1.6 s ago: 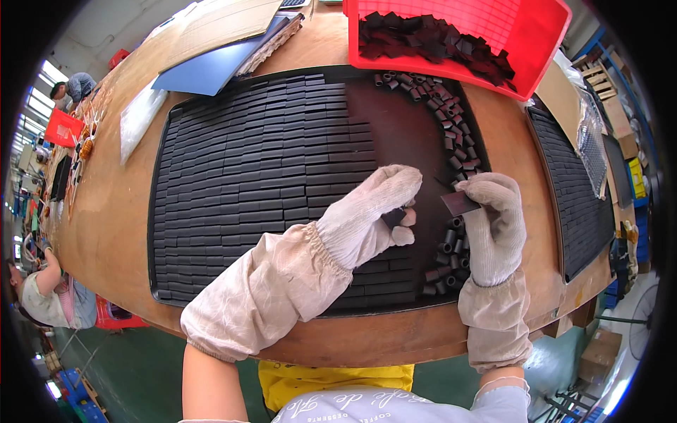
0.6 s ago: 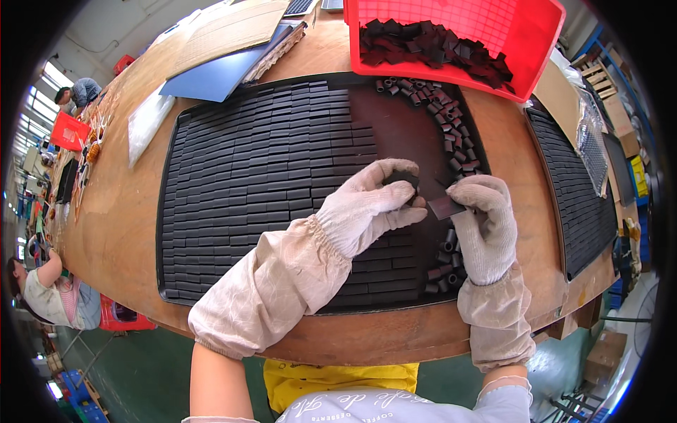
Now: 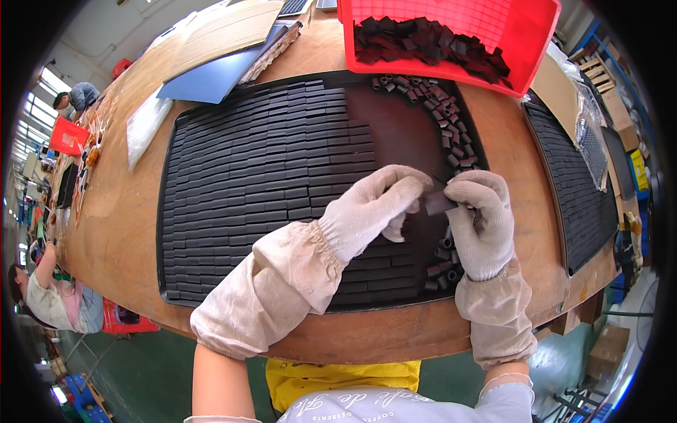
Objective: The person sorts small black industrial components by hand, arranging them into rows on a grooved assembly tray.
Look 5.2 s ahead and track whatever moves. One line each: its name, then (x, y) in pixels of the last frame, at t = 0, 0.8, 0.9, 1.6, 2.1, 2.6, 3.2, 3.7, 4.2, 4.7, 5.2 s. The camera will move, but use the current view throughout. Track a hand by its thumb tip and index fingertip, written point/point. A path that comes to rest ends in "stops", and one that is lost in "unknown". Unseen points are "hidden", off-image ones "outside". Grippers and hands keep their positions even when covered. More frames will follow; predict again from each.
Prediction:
stack of black square sheets: (396, 190) (392, 203) (391, 203) (388, 197) (390, 199) (396, 211) (390, 205) (390, 198) (389, 192) (388, 185) (399, 212)
black square sheet: (438, 201) (427, 200) (427, 199) (418, 188) (425, 190) (430, 208) (426, 200) hidden hidden hidden hidden
left hand: (424, 186)/(427, 186) (430, 219)/(426, 198) (430, 216)/(425, 199) (424, 204)/(424, 190) (427, 211)/(426, 191) (427, 223)/(426, 202) (429, 215)/(426, 204) (396, 195)/(396, 177) (393, 205)/(395, 186) (400, 200)/(415, 159) (409, 227)/(427, 187)
right hand: (459, 205)/(453, 190) (456, 196)/(457, 178) (455, 197)/(457, 179) (439, 215)/(429, 196) (461, 195)/(462, 178) (452, 208)/(457, 189) (448, 205)/(443, 191) (479, 175)/(474, 159) (459, 197)/(467, 191) (446, 206)/(445, 192) (428, 217)/(427, 202)

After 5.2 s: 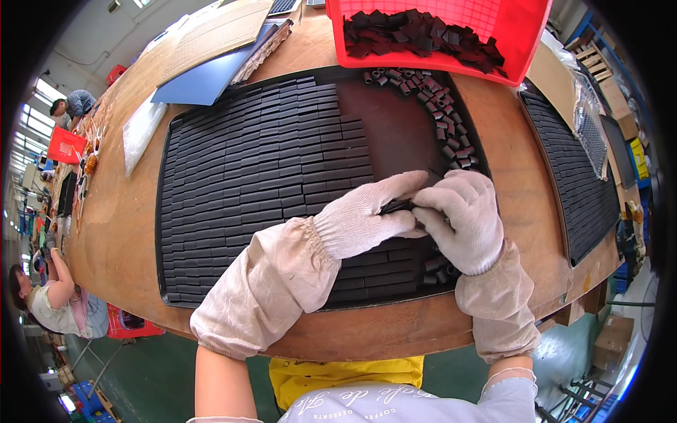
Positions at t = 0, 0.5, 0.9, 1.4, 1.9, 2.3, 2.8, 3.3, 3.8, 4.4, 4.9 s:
stack of black square sheets: (396, 206) (388, 200) (383, 195) (387, 203) (382, 196) (381, 192) (380, 188) (379, 184) (394, 194) (386, 198) (378, 192)
small black tube: hidden hidden (456, 184) (434, 202) (424, 198) hidden hidden hidden hidden hidden hidden
black square sheet: hidden hidden hidden hidden hidden hidden hidden hidden (415, 196) (431, 204) (422, 195)
left hand: (406, 221)/(423, 180) (426, 211)/(425, 199) (422, 213)/(418, 199) (424, 220)/(422, 202) (419, 210)/(420, 194) (382, 183)/(384, 171) (387, 194)/(379, 179) (400, 207)/(414, 164) (411, 202)/(423, 175) (419, 203)/(423, 195) (414, 198)/(414, 197)
right hand: (425, 210)/(423, 195) (441, 218)/(436, 203) (469, 184)/(467, 171) (440, 205)/(439, 189) (436, 204)/(436, 188) (468, 167)/(470, 150) (446, 191)/(447, 177) (447, 194)/(440, 189) (444, 201)/(440, 187) (444, 202)/(440, 189) (450, 193)/(450, 168)

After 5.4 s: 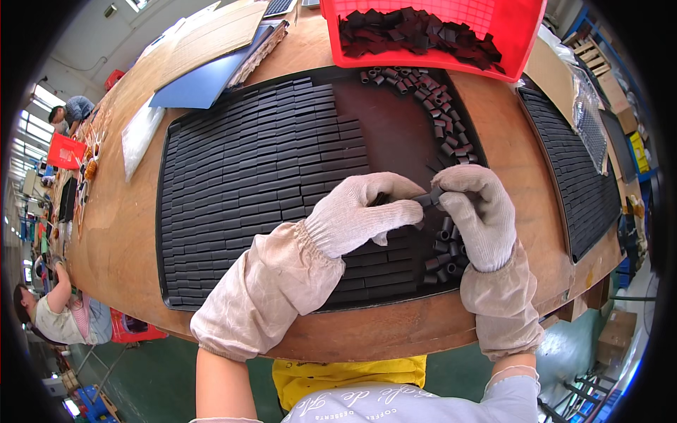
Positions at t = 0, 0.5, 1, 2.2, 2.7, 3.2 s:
left hand: (420, 210)/(420, 199) (416, 205)/(418, 195) (374, 173)/(380, 157) (416, 195)/(425, 179) (419, 212)/(415, 175) (415, 191)/(424, 191)
right hand: (443, 200)/(443, 184) (439, 204)/(435, 186) (418, 235)/(409, 216) (418, 220)/(416, 205) (414, 222)/(409, 201) (436, 208)/(436, 200)

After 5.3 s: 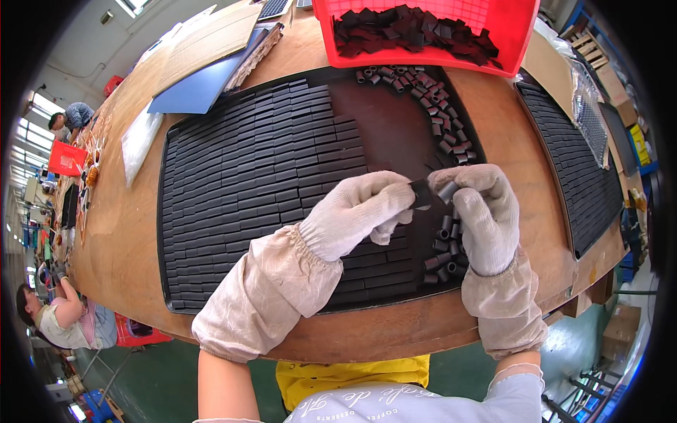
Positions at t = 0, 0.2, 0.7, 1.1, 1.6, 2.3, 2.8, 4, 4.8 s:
small black tube: (447, 191) (446, 190) (447, 192) (446, 191) (441, 190) (427, 199) (424, 200) (417, 194) hidden
left hand: (406, 192)/(417, 196) (411, 198)/(419, 202) (409, 200)/(416, 202) (410, 200)/(418, 203) (404, 192)/(412, 192) (403, 197)/(410, 200) (406, 196)/(410, 201) (407, 209)/(407, 195) (333, 117)/(331, 107)
right hand: (457, 194)/(459, 180) (457, 192)/(453, 182) (457, 192)/(453, 184) (458, 187)/(448, 181) (448, 191)/(446, 181) (430, 212)/(439, 201) (429, 210)/(425, 188) (438, 202)/(433, 186) (451, 165)/(452, 155)

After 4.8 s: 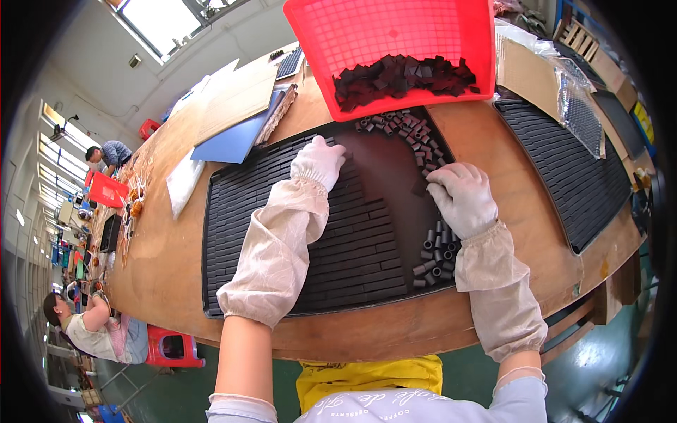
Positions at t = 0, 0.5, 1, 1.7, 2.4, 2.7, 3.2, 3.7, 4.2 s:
left hand: (342, 161)/(341, 153) (363, 169)/(363, 145) (387, 204)/(390, 173) (409, 217)/(421, 187) (403, 219)/(406, 229) (400, 219)/(404, 220) (406, 215)/(413, 210) (405, 219)/(413, 212) (397, 217)/(405, 209)
right hand: (435, 187)/(434, 179) (444, 181)/(440, 168) (446, 190)/(440, 180) (444, 182)/(441, 172) (420, 221)/(413, 203) (413, 219)/(403, 206) (443, 206)/(428, 196) (453, 195)/(445, 181) (428, 208)/(417, 197)

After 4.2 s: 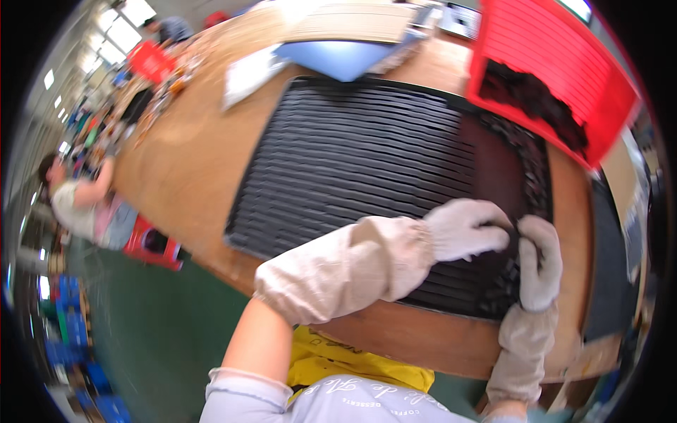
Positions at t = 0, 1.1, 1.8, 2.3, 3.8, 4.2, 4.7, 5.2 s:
small black tube: hidden hidden hidden hidden hidden hidden (528, 239) (510, 238)
left hand: (505, 240)/(506, 232) (467, 191)/(481, 185) (460, 175)/(468, 169) (443, 144)/(458, 120) (504, 208)/(512, 223) (506, 240)/(505, 237) stops
right hand: (525, 244)/(524, 230) (566, 220)/(567, 212) (535, 241)/(536, 236) (548, 238)/(553, 239) (502, 247)/(512, 239) (513, 246)/(519, 241) (536, 246)/(538, 233) (521, 242)/(522, 231)

